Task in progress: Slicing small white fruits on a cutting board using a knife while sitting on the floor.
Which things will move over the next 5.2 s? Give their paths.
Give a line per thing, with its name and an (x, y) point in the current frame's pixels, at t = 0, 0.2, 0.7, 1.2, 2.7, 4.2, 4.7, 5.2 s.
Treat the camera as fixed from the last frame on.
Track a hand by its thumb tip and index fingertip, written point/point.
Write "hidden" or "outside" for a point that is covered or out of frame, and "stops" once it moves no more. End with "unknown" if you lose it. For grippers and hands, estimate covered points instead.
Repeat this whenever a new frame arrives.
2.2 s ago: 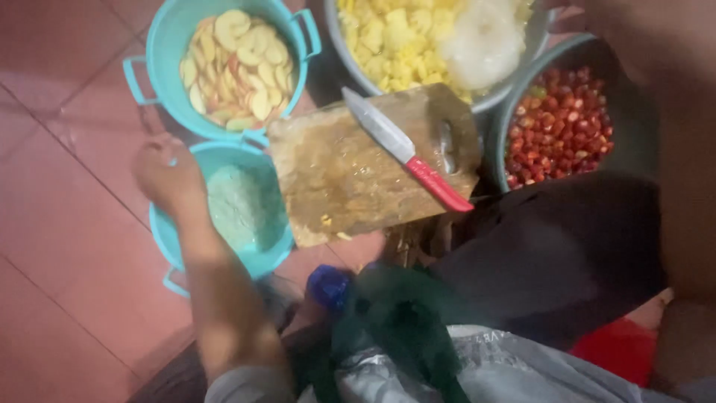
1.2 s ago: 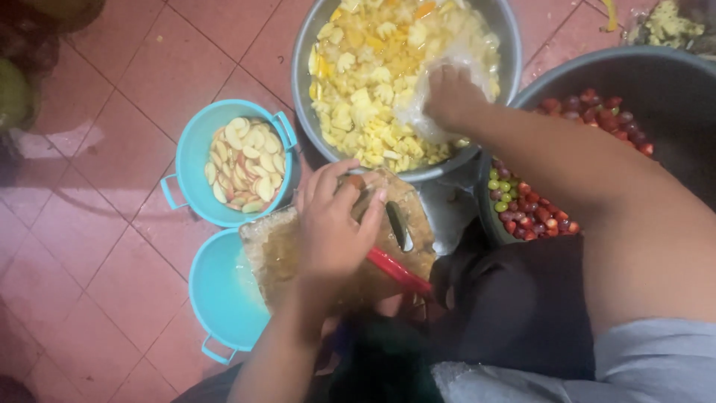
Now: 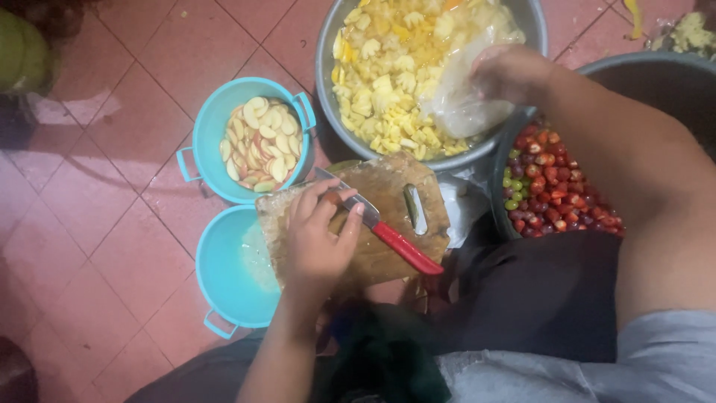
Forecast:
red-handled knife: (377, 224) (377, 224) (377, 224) (377, 224) (410, 204) (379, 208) (407, 208) (388, 214)
handful of small translucent white fruits: hidden hidden (450, 91) (341, 197) (327, 185) (335, 186) stops
left hand: (358, 208)/(350, 192) (355, 214)/(346, 199) (329, 214)/(327, 203) (340, 211)/(329, 194) (323, 212)/(314, 203) (330, 210)/(315, 201) (347, 210)/(337, 203) (337, 217)/(323, 207)
right hand: (475, 77)/(472, 74) (476, 72)/(472, 72) (444, 85)/(437, 83) (368, 210)/(343, 195) (408, 230)/(402, 207) (392, 245)/(369, 205) (412, 241)/(387, 203) (398, 253)/(371, 211)

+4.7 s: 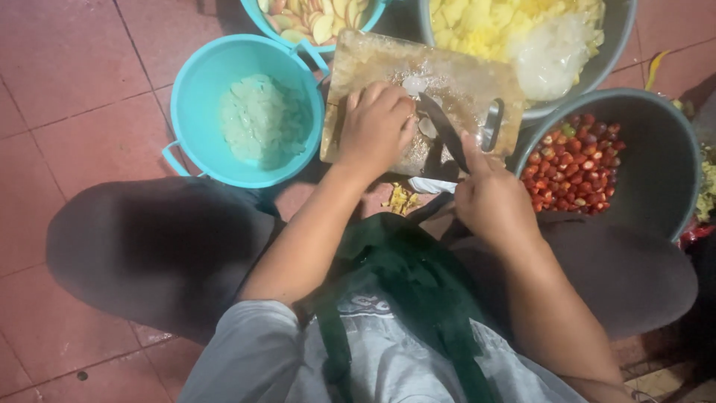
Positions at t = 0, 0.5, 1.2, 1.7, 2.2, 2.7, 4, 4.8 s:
red-handled knife: (460, 154) (440, 150) (470, 158) (467, 160) (444, 148) (444, 150) (447, 147) (429, 141)
handful of small translucent white fruits: (418, 103) (422, 99) (420, 100) (419, 108) (412, 108) (402, 110) (410, 107) (420, 103)
left hand: (414, 125)/(412, 111) (402, 126)/(399, 107) (403, 105)/(404, 86) (398, 119)/(403, 104) (398, 119)/(396, 100) (368, 83)/(372, 66) (405, 137)/(413, 121) (409, 121)/(408, 109)
right hand: (468, 180)/(468, 133) (445, 187)/(447, 133) (473, 180)/(470, 131) (472, 182)/(468, 134) (454, 176)/(451, 124) (455, 175)/(452, 124) (458, 174)/(456, 121) (434, 186)/(443, 128)

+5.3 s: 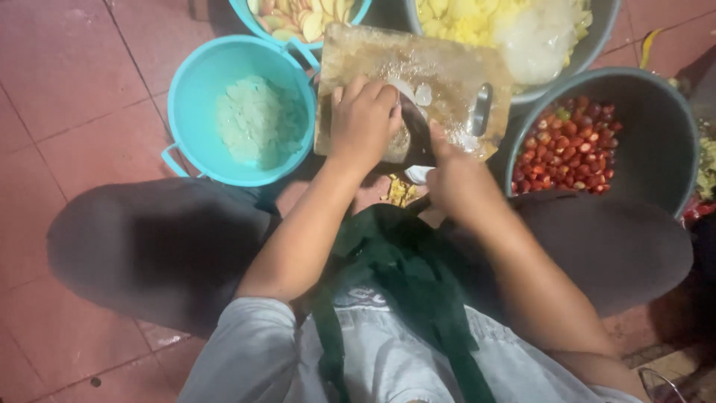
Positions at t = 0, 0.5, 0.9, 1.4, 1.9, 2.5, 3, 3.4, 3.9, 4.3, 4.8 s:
red-handled knife: (426, 140) (487, 137) (428, 143) (405, 157) (401, 146) (439, 98) (388, 82) stops
handful of small translucent white fruits: (409, 94) (419, 98) (408, 99) (381, 104) (388, 112) (402, 109) (400, 103) (391, 94) (382, 86) (380, 86) (393, 89)
left hand: (397, 111)/(394, 101) (383, 100)/(388, 69) (386, 80)/(391, 60) (335, 68)/(382, 58) (335, 62)/(370, 63) (251, 63)/(257, 51) (391, 133)/(395, 111) (379, 112)/(387, 89) (380, 98)/(377, 77) (383, 96)/(376, 74) (380, 119)/(387, 97)
right hand: (443, 173)/(443, 124) (483, 158)/(481, 117) (433, 159)/(433, 121) (429, 161)/(412, 124) (431, 151)/(414, 116) (465, 119)/(465, 81) (417, 124)/(405, 82) (395, 99)/(387, 84) (388, 104)/(380, 77) (387, 101)/(385, 90) (401, 120)/(398, 95)

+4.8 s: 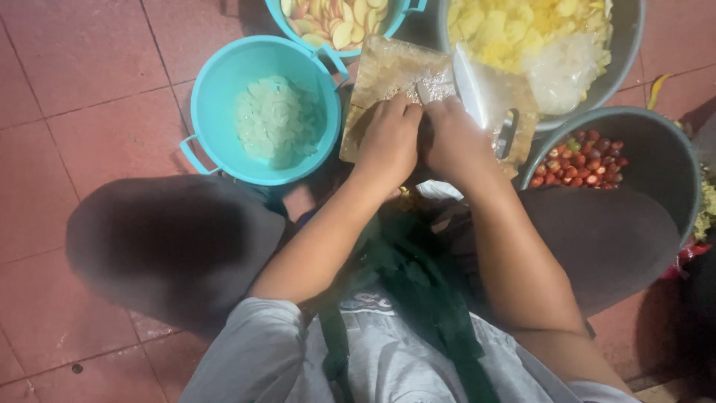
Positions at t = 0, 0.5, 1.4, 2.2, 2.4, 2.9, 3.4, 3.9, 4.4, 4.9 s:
handful of small translucent white fruits: (423, 105) (426, 107) (349, 86) (345, 87) (333, 88) hidden hidden hidden hidden hidden
left hand: (408, 132)/(418, 112) (414, 133)/(422, 115) (330, 65)/(344, 68) (350, 80)/(356, 77) (331, 83)/(337, 74) (295, 70)/(263, 63) (357, 75)/(329, 50) (374, 75)/(353, 45) (382, 75)/(363, 42) (385, 78)/(368, 50)
right hand: (428, 136)/(428, 112) (432, 125)/(430, 116) (432, 96)/(430, 71) (401, 122)/(396, 95) (392, 119)/(387, 88) (412, 70)/(405, 28) (583, 77)/(586, 79) (528, 97)/(540, 92) (551, 87)/(554, 88) (572, 65)/(569, 69)

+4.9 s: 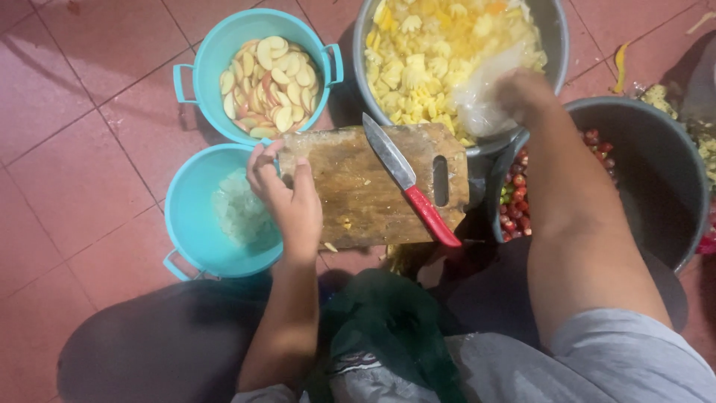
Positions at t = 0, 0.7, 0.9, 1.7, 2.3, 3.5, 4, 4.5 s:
red-handled knife: (409, 186) (409, 186) (409, 186) (409, 186) (412, 165) (387, 205) (384, 202) (382, 198)
handful of small translucent white fruits: hidden hidden (504, 82) (364, 161) (358, 162) (352, 157) stops
left hand: (303, 161)/(278, 144) (307, 161)/(288, 144) (305, 162)/(287, 145) (358, 186)/(345, 157) (342, 177)/(338, 157) (333, 172)/(323, 158) (340, 176)/(338, 162) (337, 168)/(333, 152)
right hand: (494, 74)/(492, 78) (500, 76)/(499, 77) (509, 57)/(505, 60) (375, 162)/(355, 146) (417, 179)/(410, 152) (399, 217)/(382, 183) (395, 214)/(386, 179) (394, 213)/(387, 179)

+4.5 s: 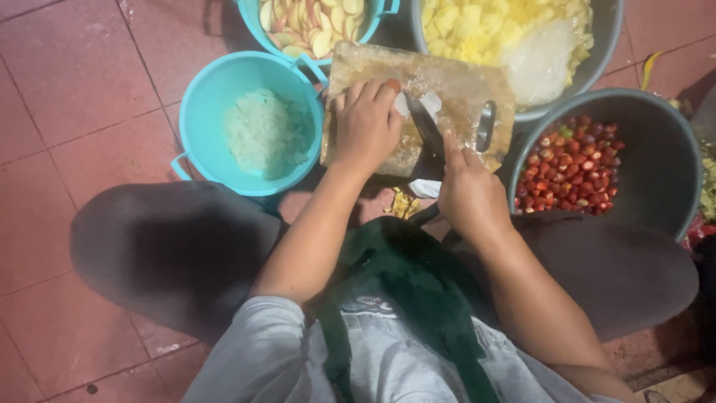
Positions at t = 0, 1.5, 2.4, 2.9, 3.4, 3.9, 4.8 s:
red-handled knife: (441, 150) (435, 157) (443, 149) (432, 144) (473, 153) (487, 157) (487, 157)
handful of small translucent white fruits: (414, 104) (419, 103) (417, 109) (418, 111) (422, 113) (430, 111) (433, 110)
left hand: (397, 111)/(399, 92) (398, 109)/(395, 95) (406, 117)/(401, 101) (404, 114)/(398, 101) (406, 118)/(404, 102) (422, 130)/(425, 117) (429, 132)/(431, 125)
right hand: (448, 168)/(449, 132) (444, 166)/(439, 127) (454, 173)/(452, 129) (446, 179)/(442, 130) (478, 167)/(470, 129) (499, 172)/(486, 140) (503, 174)/(483, 143)

